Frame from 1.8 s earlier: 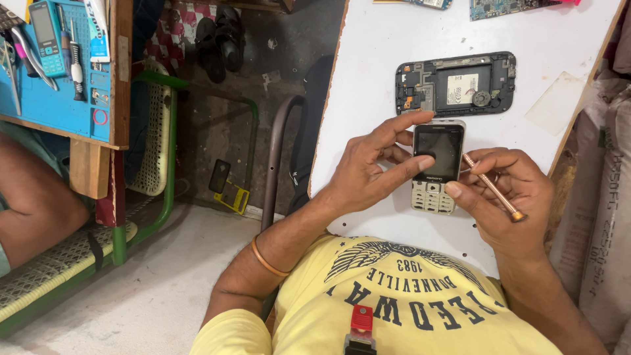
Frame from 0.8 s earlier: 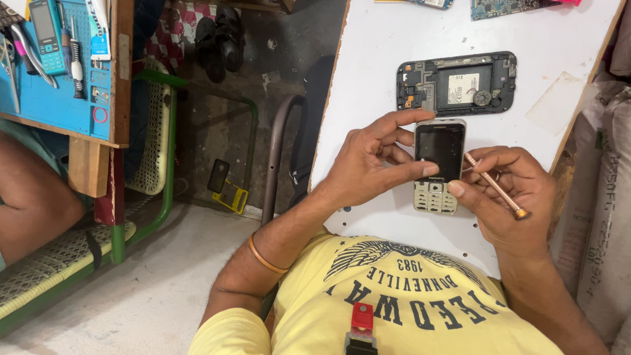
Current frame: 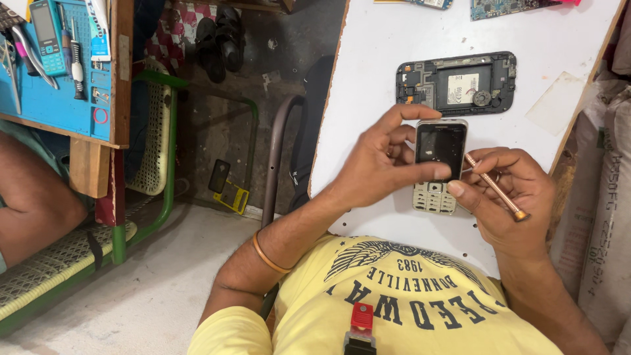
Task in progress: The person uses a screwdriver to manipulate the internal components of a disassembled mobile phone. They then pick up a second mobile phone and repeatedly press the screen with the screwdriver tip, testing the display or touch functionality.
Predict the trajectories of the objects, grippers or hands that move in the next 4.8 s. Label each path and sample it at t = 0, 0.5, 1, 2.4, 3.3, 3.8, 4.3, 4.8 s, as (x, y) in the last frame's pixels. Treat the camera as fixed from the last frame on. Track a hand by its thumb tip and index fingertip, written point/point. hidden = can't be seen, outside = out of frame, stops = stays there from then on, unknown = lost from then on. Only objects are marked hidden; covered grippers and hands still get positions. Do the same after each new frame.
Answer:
silver keypad phone: (439, 166) (436, 172) (434, 242) (508, 179) (462, 202) (464, 199) (558, 160) (511, 173)
copper-coloured screwdriver: (495, 185) (494, 190) (481, 256) (572, 208) (505, 219) (508, 217) (625, 203) (579, 208)
left hand: (441, 173)/(436, 117) (446, 182)/(432, 120) (437, 222)/(432, 195) (480, 144)/(502, 104) (464, 199)/(466, 143) (461, 194)/(466, 183) (496, 157)/(473, 162) (486, 94)/(489, 79)
right hand: (459, 187)/(478, 172) (459, 192)/(477, 177) (449, 252)/(458, 235) (521, 201)/(543, 175) (471, 218)/(482, 199) (471, 216)/(483, 197) (575, 193)/(610, 173) (530, 202)/(561, 185)

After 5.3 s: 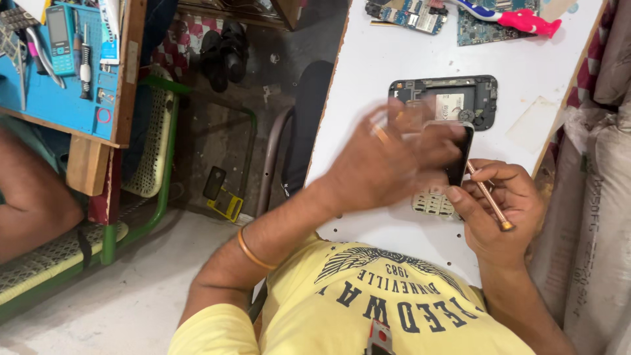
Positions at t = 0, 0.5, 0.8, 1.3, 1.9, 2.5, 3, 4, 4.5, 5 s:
silver keypad phone: (443, 174) (441, 183) (445, 208) (442, 205) (440, 210) (439, 211) (436, 211) (417, 209) (426, 206) (432, 204)
copper-coloured screwdriver: (488, 195) (487, 203) (490, 216) (484, 211) (480, 213) (480, 216) (481, 218) (463, 224) (472, 223) (477, 223)
left hand: (439, 182)/(446, 146) (417, 250)/(449, 175) (405, 228)/(384, 109) (426, 201)/(431, 158) (432, 197)/(432, 163) (432, 193)/(432, 162) (424, 186)/(432, 162) (409, 154)/(399, 176) (401, 155)/(411, 152) (391, 167)/(384, 175)
right hand: (455, 192)/(476, 181) (455, 201)/(474, 188) (462, 215)/(471, 198) (464, 214)/(470, 205) (459, 213)/(463, 202) (460, 221)/(466, 207) (457, 224)/(465, 210) (436, 227)/(450, 212) (443, 225)/(457, 212) (448, 222)/(464, 209)

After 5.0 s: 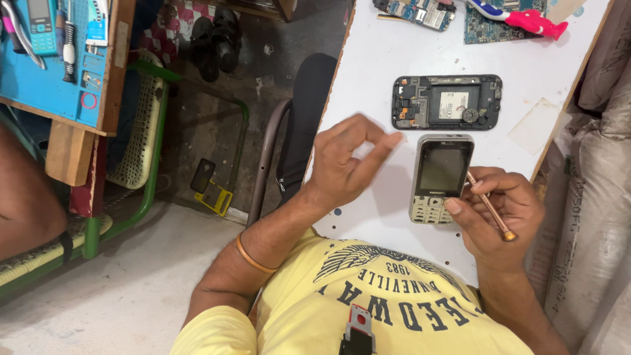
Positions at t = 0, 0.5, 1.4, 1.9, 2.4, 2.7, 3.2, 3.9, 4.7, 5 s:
silver keypad phone: (440, 179) (434, 185) (440, 180) (448, 175) (444, 178) (445, 179) (450, 171) stops
copper-coloured screwdriver: (490, 205) (478, 216) (493, 203) (500, 200) stops
left hand: (398, 138)/(389, 146) (444, 170)/(452, 148) (446, 147)/(437, 128) (461, 186)/(461, 120) (440, 169)/(443, 85) (476, 171)/(476, 76) (432, 190)/(453, 110) (450, 180)/(458, 104) (438, 192)/(455, 110) (443, 189)/(456, 112)
right hand: (456, 202)/(477, 188) (446, 207)/(467, 196) (462, 201)/(482, 187) (467, 199)/(488, 189) (463, 201)/(484, 191) (467, 202)/(487, 192) (469, 197)/(491, 188) (468, 195)/(491, 187) stops

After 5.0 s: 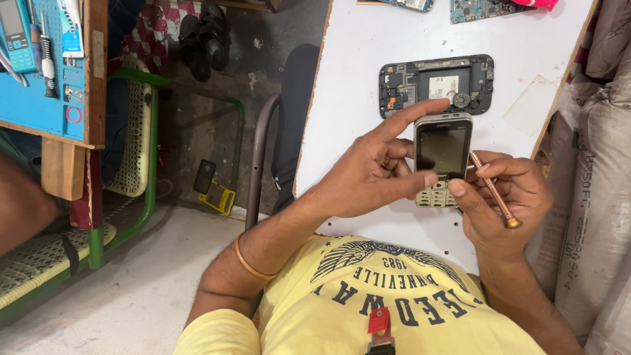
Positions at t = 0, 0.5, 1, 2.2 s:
left hand: (429, 183)/(438, 101) (418, 184)/(438, 102) (434, 179)/(443, 104) (394, 148)/(407, 99)

